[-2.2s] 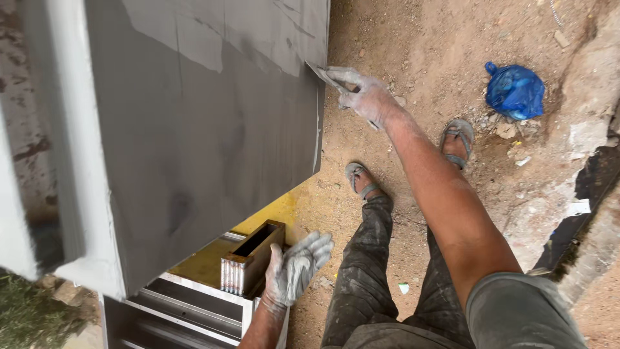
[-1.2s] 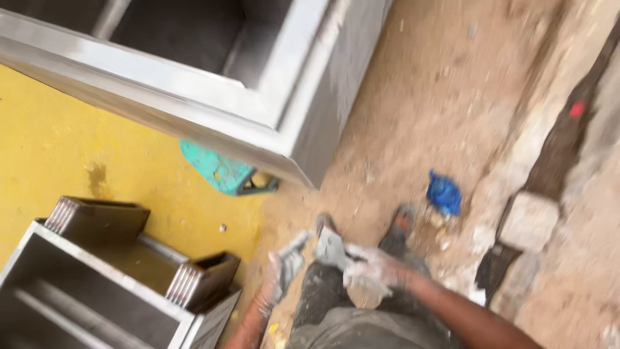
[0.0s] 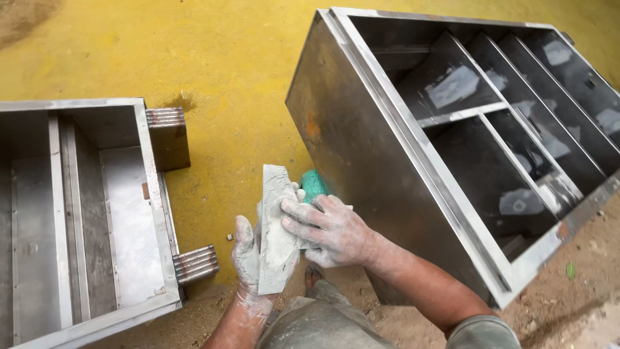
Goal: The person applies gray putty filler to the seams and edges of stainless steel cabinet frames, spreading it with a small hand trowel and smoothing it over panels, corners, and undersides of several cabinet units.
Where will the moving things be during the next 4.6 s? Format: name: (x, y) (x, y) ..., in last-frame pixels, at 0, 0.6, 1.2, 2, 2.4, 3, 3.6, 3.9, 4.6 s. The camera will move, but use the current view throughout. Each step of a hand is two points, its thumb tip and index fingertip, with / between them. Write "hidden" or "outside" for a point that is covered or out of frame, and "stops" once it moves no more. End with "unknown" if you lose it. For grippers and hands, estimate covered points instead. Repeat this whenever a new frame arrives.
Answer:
T-shaped metal putty trowel: (279, 230) (214, 205) (204, 74) outside (284, 25) (320, 45) (294, 52) (316, 61) (315, 73)
left hand: (233, 218)/(283, 189) (8, 216)/(72, 148) (146, 10)/(155, 2) outside outside (397, 43)/(394, 74) (394, 39)/(386, 70) (397, 30)/(394, 59) (398, 25)/(394, 55)
right hand: (309, 248)/(283, 220) (239, 210)/(215, 199) (213, 65)/(199, 80) outside (255, 20)/(287, 24) (295, 32)/(321, 43) (271, 33)/(291, 45) (292, 47)/(313, 54) (297, 63)/(322, 75)

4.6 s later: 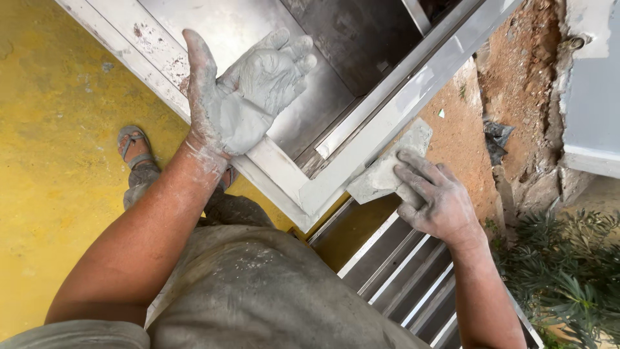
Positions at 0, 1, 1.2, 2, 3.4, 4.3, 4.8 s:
T-shaped metal putty trowel: (390, 168) (443, 69) (417, 97) (257, 268) (257, 204) (236, 188) (257, 219)
left hand: (178, 29)/(288, 34) (229, 34)/(300, 92) (191, 18)/(260, 109) (208, 26)/(240, 130) outside/(156, 111) outside/(161, 117) outside/(160, 113)
right hand: (403, 195)/(396, 157) (438, 105)/(448, 81) (410, 123)/(426, 104) (222, 300)/(251, 270) (206, 236)/(236, 207) (193, 208)/(229, 182) (209, 245)/(240, 217)

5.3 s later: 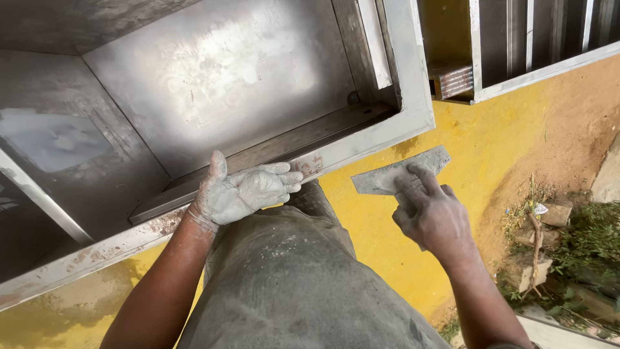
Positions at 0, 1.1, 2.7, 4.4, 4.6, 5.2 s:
T-shaped metal putty trowel: (400, 175) (390, 174) (456, 102) (455, 60) (413, 57) (467, 51)
left hand: (210, 152)/(289, 168) (115, 61)/outside (177, 163)/(220, 96) unknown
right hand: (392, 201)/(391, 172) (396, 190)/(387, 158) (474, 136)/(458, 115) (492, 77)/(457, 67) (458, 67)/(423, 62) (501, 60)/(470, 57)

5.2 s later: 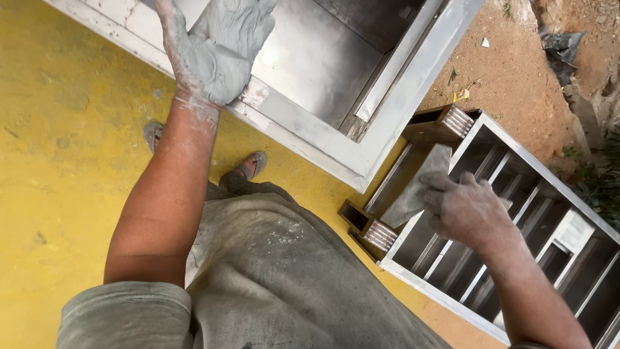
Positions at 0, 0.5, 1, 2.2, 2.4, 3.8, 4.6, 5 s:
T-shaped metal putty trowel: (420, 187) (376, 235) (451, 68) (330, 226) (366, 224) (255, 280) (234, 161) (213, 164)
left hand: outside outside/(278, 33) outside/(299, 52) outside/(278, 62) outside/(280, 49) (257, 223)/(273, 136) (239, 226)/(236, 203) (226, 226)/(220, 204)
right hand: (435, 214)/(419, 194) (365, 265)/(389, 234) (437, 96)/(454, 94) (303, 244)/(322, 224) (348, 263)/(356, 234) (298, 299)/(251, 261) (399, 117)/(432, 82) (366, 189)/(396, 163)

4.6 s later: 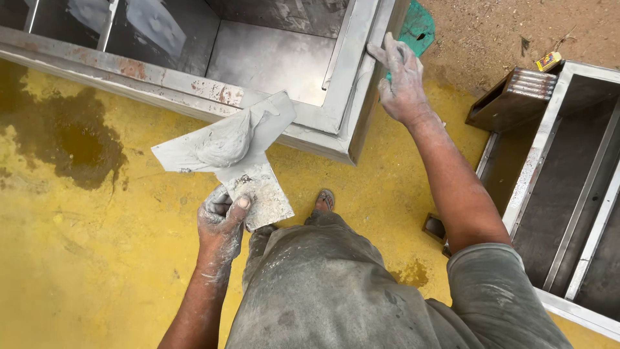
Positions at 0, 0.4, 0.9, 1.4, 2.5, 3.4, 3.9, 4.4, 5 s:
T-shaped metal putty trowel: (232, 150) (219, 156) (224, 150) (262, 60) (217, 160) (231, 205) (228, 198) (282, 197) (275, 210)
left hand: (246, 201)/(246, 187) (236, 202)/(235, 190) (240, 198)/(238, 183) (251, 115)/(250, 100) (159, 139)/(199, 143) (198, 223)/(218, 212) (183, 180)/(241, 176) (229, 154)/(266, 141) (287, 190)/(312, 174)
right hand: (388, 85)/(393, 38) (368, 158)/(374, 118) (359, 166)/(361, 139) (375, 123)/(378, 89) (249, 158)/(268, 135) (228, 252)/(236, 214) (242, 224)/(236, 200) (288, 210)/(279, 197) (288, 224)/(282, 211)

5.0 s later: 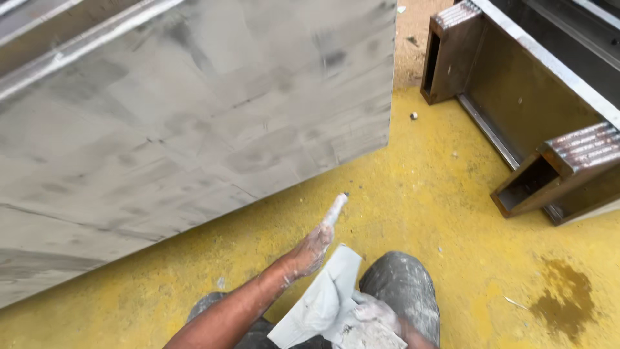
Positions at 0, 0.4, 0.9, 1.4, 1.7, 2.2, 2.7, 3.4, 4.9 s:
T-shaped metal putty trowel: (325, 305) (349, 122) (351, 141) (387, 171) (454, 108) (369, 63) (292, 21) outside (316, 153)
left hand: (324, 226)/(339, 198) (225, 133)/(195, 81) (241, 168)/(221, 123) (248, 174)/(224, 123) (253, 178)/(226, 123) (261, 170)/(233, 115) (259, 168)/(236, 113) (263, 169)/(238, 117) (249, 230)/(280, 221)
right hand: (360, 309)/(335, 301) (360, 172)/(363, 131) (335, 157)/(343, 138) (390, 182)/(378, 169) (444, 127)/(425, 119) (436, 53)/(392, 69) (368, 42)/(323, 45) (480, 13)/outside (329, 200)/(324, 156)

